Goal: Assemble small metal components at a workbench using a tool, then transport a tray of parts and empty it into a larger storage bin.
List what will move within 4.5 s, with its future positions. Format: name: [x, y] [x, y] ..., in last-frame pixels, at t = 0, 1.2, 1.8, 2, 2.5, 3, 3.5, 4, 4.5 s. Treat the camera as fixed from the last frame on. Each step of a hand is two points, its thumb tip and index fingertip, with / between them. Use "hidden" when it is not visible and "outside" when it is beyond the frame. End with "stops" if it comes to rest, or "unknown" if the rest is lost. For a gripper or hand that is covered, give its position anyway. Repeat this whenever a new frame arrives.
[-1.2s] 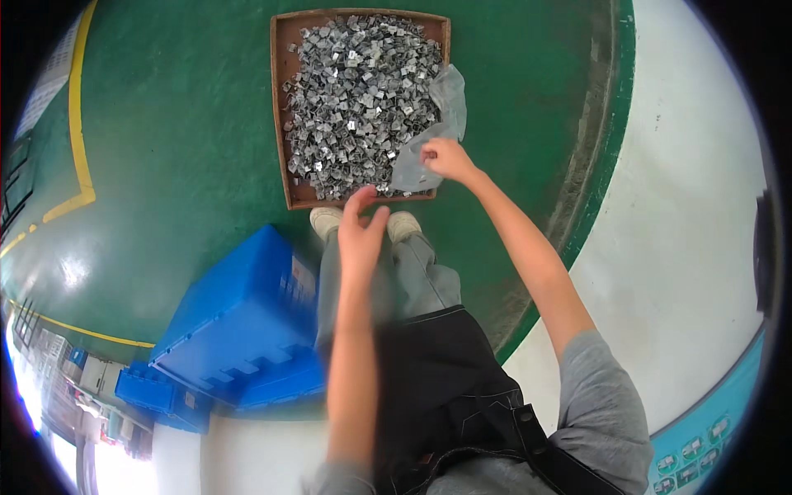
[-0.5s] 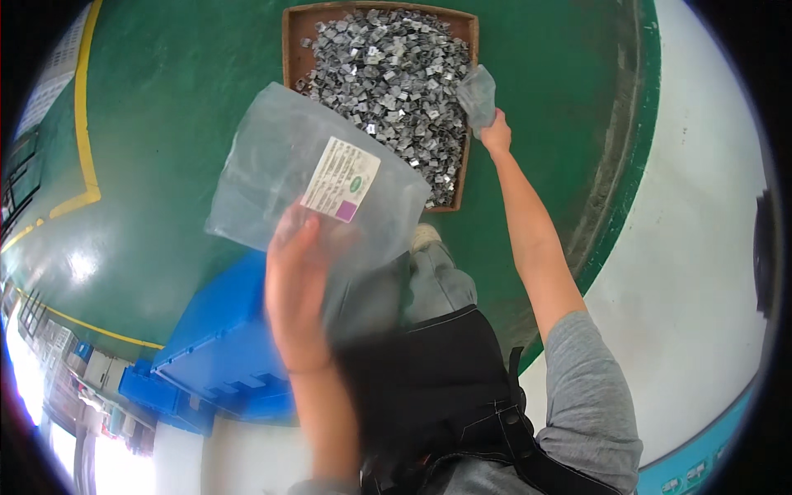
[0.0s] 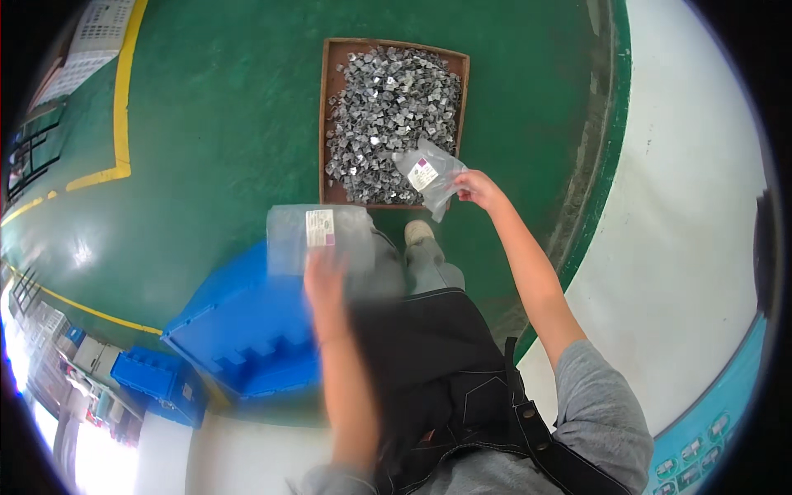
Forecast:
clear plastic bag with label: [319, 239] [270, 450] hidden hidden hidden hidden hidden hidden hidden
crumpled clear plastic bag with label: [431, 173] [307, 430] hidden hidden hidden hidden hidden hidden hidden
left hand: [318, 254]/[316, 240] [296, 479]/[266, 435] unknown
right hand: [456, 177]/[453, 175] [592, 428]/[520, 307] unknown

